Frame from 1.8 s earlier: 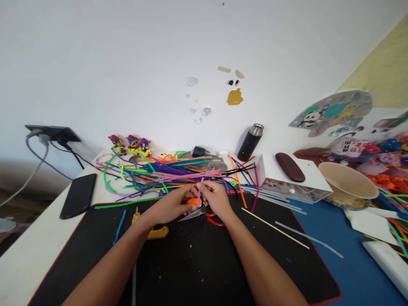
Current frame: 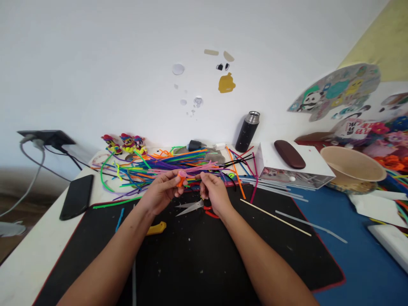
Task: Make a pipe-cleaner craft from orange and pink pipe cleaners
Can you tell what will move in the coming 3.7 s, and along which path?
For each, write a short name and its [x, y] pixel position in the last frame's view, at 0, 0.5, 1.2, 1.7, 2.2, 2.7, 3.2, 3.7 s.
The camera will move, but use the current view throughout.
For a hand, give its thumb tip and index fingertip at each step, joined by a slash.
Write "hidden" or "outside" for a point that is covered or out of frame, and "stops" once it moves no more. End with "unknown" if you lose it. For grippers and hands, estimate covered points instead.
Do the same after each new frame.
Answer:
orange and pink pipe-cleaner craft: [182, 178] [182, 179] [182, 179] [184, 181] [187, 182] [186, 183] stops
left hand: [183, 178]/[184, 175] [183, 177]/[182, 177] [187, 179]/[185, 176] [188, 182]/[188, 176] [185, 185]/[190, 179] [186, 185]/[190, 179] [192, 185]/[190, 183] [195, 188]/[192, 187]
right hand: [200, 172]/[197, 180] [196, 175]/[195, 181] [190, 180]/[191, 188] [190, 183]/[189, 190] [188, 183]/[191, 192] [188, 182]/[191, 191] [192, 179]/[194, 185] [190, 181]/[192, 185]

